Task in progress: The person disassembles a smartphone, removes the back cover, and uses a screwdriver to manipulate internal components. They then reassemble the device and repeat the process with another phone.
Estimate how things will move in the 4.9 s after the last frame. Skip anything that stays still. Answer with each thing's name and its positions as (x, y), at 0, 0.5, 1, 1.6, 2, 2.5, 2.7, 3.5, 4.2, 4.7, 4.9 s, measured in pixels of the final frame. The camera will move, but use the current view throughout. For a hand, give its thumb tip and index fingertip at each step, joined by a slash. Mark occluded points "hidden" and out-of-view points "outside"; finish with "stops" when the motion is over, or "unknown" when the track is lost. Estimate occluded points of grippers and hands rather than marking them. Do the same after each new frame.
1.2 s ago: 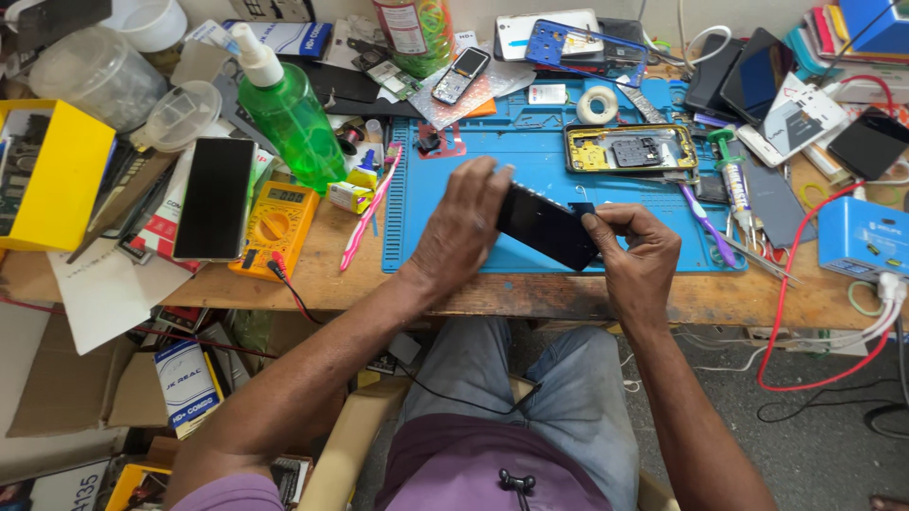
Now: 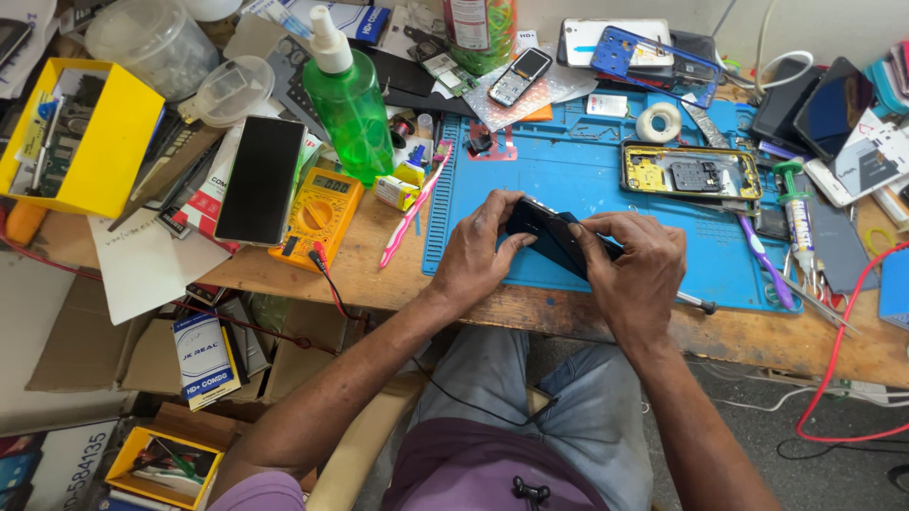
black smartphone with loose screen: (554, 237) (543, 234) (578, 247) (607, 227) (628, 160) (609, 158) (607, 159) (604, 155) (599, 160) (591, 136) (596, 127)
small dark prying piece: (565, 220) (543, 208) (677, 237) (679, 229) (682, 223) (682, 223) hidden hidden hidden hidden hidden
left hand: (532, 235)/(521, 202) (533, 237)/(521, 202) (529, 233)/(525, 192) (542, 230)/(538, 219) (620, 197)/(611, 151) (608, 187)/(601, 134) (606, 185)/(600, 136) (590, 152)/(608, 151) (585, 157)/(600, 152) (579, 152)/(581, 124) (591, 148)/(590, 106)
right hand: (574, 228)/(585, 233) (550, 216)/(561, 217) (693, 231)/(706, 212) (672, 225)/(671, 186) (646, 131)/(675, 62) (639, 123)/(655, 74) (639, 127)/(656, 79) (657, 132)/(691, 61) (661, 128)/(681, 67) (635, 135)/(669, 89) (624, 141)/(686, 73)

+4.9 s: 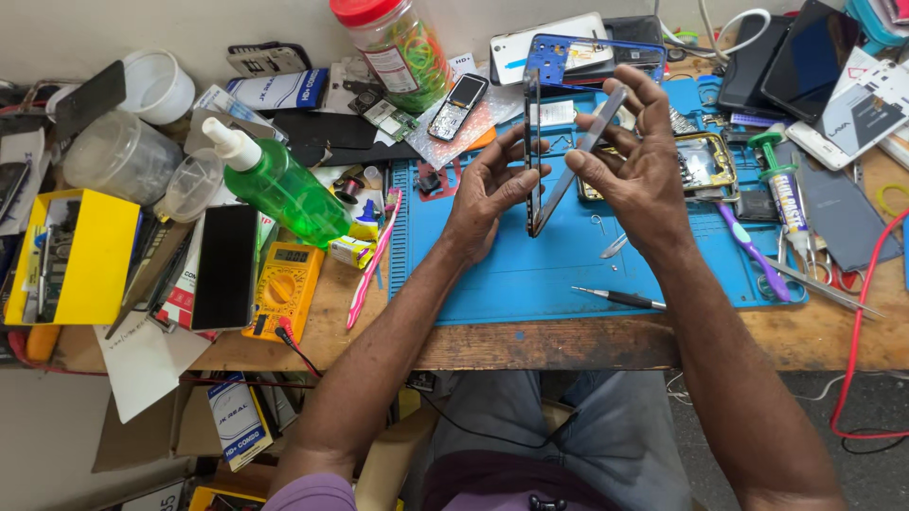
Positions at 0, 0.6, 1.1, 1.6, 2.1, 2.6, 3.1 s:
black smartphone with loose screen: (535, 153) (517, 135) (505, 147) (517, 130) (518, 142) (513, 144) (508, 140)
left hand: (533, 178)/(531, 126) (523, 188)/(508, 106) (516, 214)/(492, 114) (529, 175)/(504, 117) (509, 160)/(507, 150) (505, 158)/(504, 151) (502, 156)/(497, 142)
right hand: (565, 165)/(616, 77) (542, 198)/(587, 83) (535, 216)/(580, 84) (554, 162)/(546, 122) (564, 167)/(548, 143) (559, 191)/(547, 177) (573, 161)/(548, 175)

